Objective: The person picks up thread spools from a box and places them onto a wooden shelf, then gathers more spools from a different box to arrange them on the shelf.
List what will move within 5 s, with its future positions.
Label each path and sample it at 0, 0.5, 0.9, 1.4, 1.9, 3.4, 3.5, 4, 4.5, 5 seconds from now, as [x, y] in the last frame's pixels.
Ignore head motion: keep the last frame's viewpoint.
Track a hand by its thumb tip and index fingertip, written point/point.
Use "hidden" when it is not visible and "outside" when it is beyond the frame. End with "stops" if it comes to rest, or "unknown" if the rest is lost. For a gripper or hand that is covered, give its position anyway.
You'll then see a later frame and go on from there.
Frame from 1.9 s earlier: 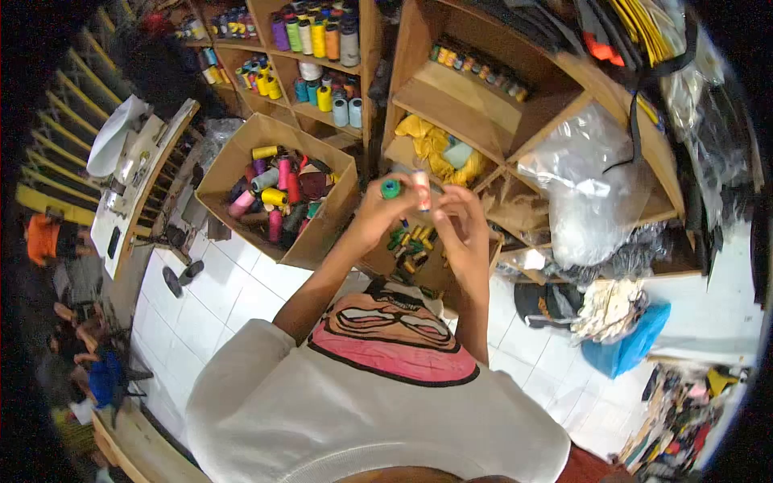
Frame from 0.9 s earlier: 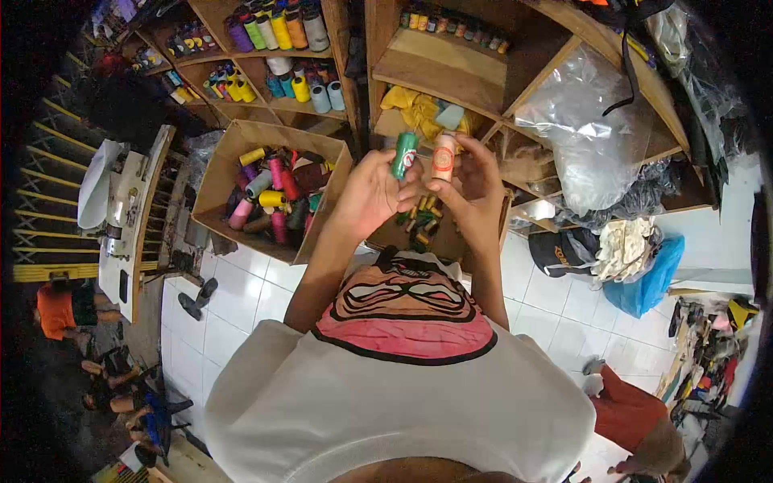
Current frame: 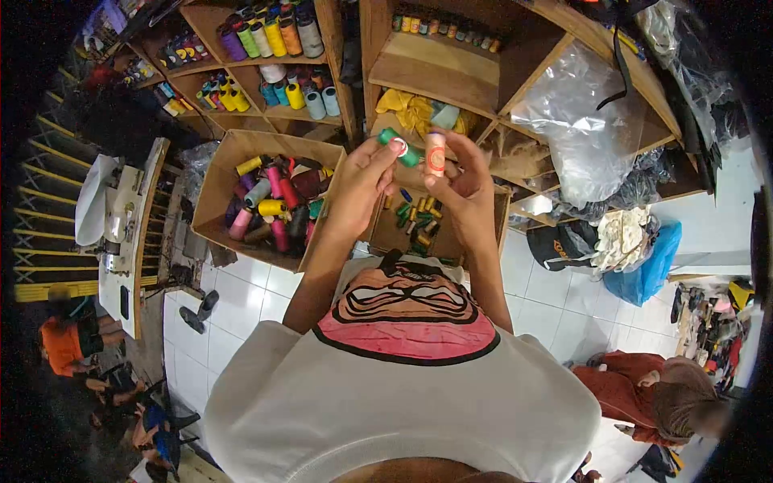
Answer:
peach thread spool: [435, 157] [422, 154] [412, 133] [444, 82] [433, 30] stops
green thread spool: [399, 147] [404, 156] [394, 131] [411, 64] [408, 55] [404, 54] [405, 54] [440, 28] stops
left hand: [393, 147]/[402, 147] [407, 151]/[408, 156] [418, 138]/[420, 143] [425, 64]/[418, 74] [415, 56]/[400, 55] [412, 56]/[396, 55] [410, 61]/[396, 57] [410, 54]/[398, 49] [406, 51]/[398, 45] [404, 51]/[399, 53]
right hand: [425, 179]/[445, 133] [415, 178]/[442, 126] [401, 161]/[423, 115] [438, 99]/[442, 87] [433, 35]/[431, 35] [419, 47]/[420, 41] [411, 58]/[410, 54] [432, 33]/[441, 28] [441, 34]/[447, 30] [443, 31]/[449, 30]

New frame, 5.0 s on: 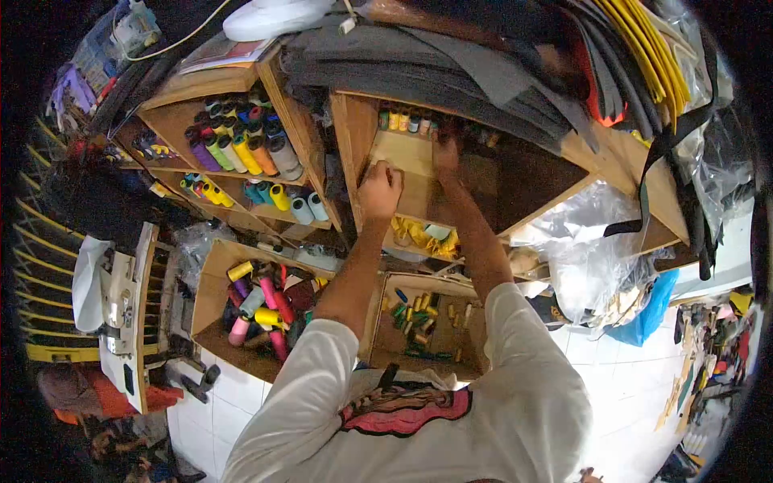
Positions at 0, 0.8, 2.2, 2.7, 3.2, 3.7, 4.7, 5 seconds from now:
left hand: [392, 168]/[386, 168] [401, 179]/[393, 180] [415, 342]/[410, 326] [419, 340]/[407, 323] [418, 336]/[411, 325] [423, 344]/[417, 336] [413, 375]/[408, 356] [408, 375]/[405, 366]
right hand: [436, 131]/[442, 125] [458, 294]/[457, 286] [498, 375]/[498, 365] [482, 381]/[481, 373] [475, 381]/[474, 373] [441, 353]/[440, 351] [445, 347]/[446, 339] [445, 336]/[445, 324]

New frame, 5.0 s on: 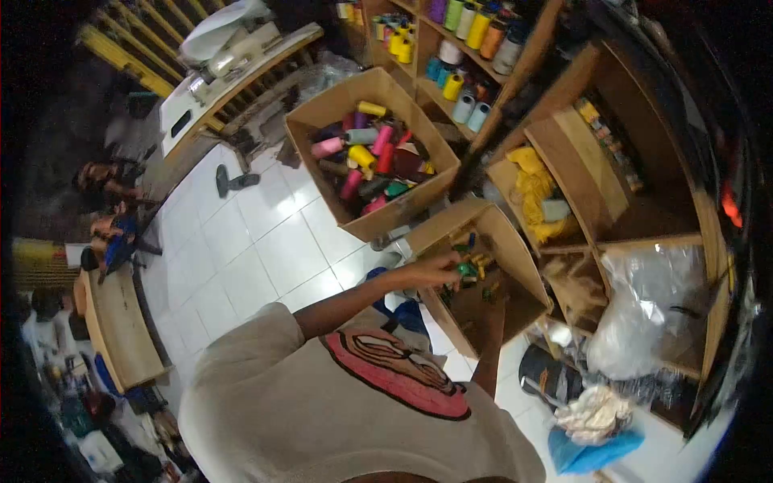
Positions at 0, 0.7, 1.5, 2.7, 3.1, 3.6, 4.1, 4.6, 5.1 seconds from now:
green thread spool: [465, 270] [493, 239] [511, 228] [580, 148] [581, 158] [583, 152] stops
green thread spools: hidden [515, 265] [536, 252] [580, 215] [609, 165] [612, 162] [609, 161] [608, 158] hidden
left hand: [462, 278]/[460, 272] [495, 247]/[503, 224] [509, 242]/[515, 224] [588, 157]/[580, 142] [577, 165]/[576, 143] [583, 161]/[577, 142] stops
right hand: [486, 294]/[494, 286] [518, 274]/[531, 250] [548, 264]/[529, 242] [580, 219]/[578, 215] [603, 166]/[615, 169] [594, 159]/[608, 155] stops

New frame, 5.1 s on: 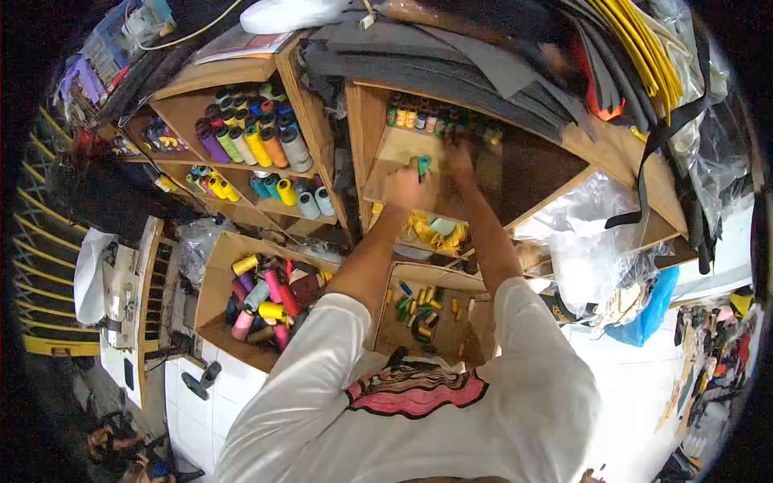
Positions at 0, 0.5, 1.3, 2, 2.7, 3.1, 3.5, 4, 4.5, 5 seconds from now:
green thread spool: [423, 167] [423, 166] [467, 141] hidden hidden hidden hidden hidden hidden hidden
left hand: [427, 174]/[410, 163] [421, 182]/[410, 167] [423, 171]/[414, 158] [422, 167]/[415, 154] [422, 169]/[411, 158] [424, 171]/[415, 162] [427, 173]/[420, 159] [434, 242]/[435, 224] [409, 345]/[411, 339] [435, 320]/[432, 314]
right hand: [445, 144]/[450, 132] [425, 174]/[426, 157] [454, 146]/[455, 145] [454, 143]/[461, 134] [442, 168]/[442, 158] outside outside [548, 473]/[564, 441] [508, 396]/[503, 386] [494, 407]/[494, 398]

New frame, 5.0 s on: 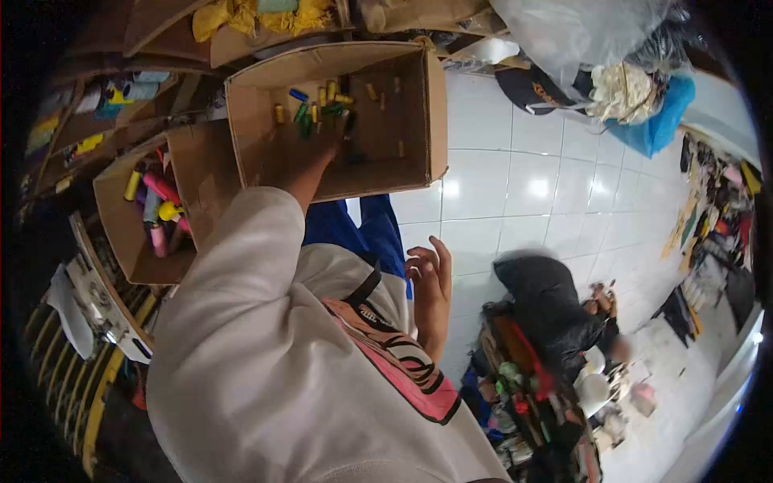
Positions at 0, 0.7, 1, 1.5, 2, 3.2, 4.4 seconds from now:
beige thread spool: hidden hidden hidden hidden [367, 133] [153, 234] hidden
yellow thread spool: hidden hidden hidden hidden [353, 138] [142, 229] outside
left hand: [350, 123]/[346, 116] [386, 106]/[376, 92] [403, 90]/[393, 77] [389, 91]/[381, 79] [378, 148]/[353, 115] [112, 258]/[139, 162] unknown
right hand: [427, 262]/[430, 240] [420, 260]/[416, 251] [433, 260]/[430, 249] [439, 263]/[436, 251] [411, 240]/[405, 222] [163, 283]/[170, 203] unknown

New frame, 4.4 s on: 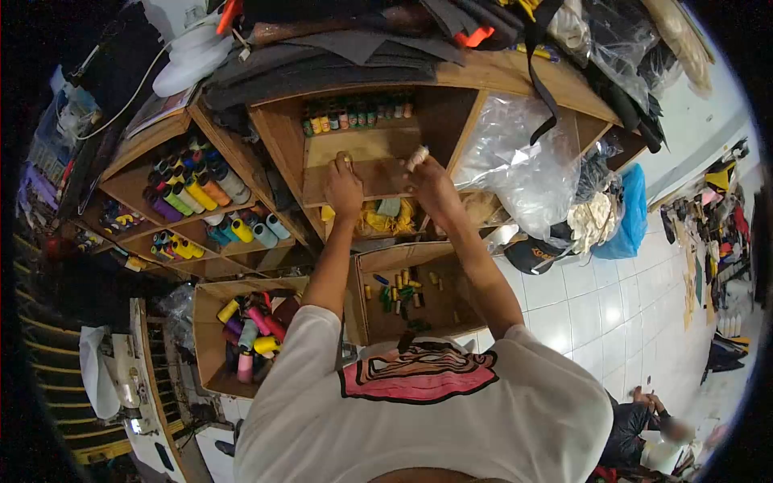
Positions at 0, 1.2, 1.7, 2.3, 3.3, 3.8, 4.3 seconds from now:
yellow thread spool: [347, 161] [347, 159] [348, 161] [347, 161] [347, 159] [346, 162] [387, 129]
right hand: [419, 163]/[414, 162] [380, 117]/[389, 108] [381, 114]/[392, 103] [390, 109]/[398, 95] [382, 123]/[386, 111] [351, 167]/[344, 152] [375, 123]/[378, 113]

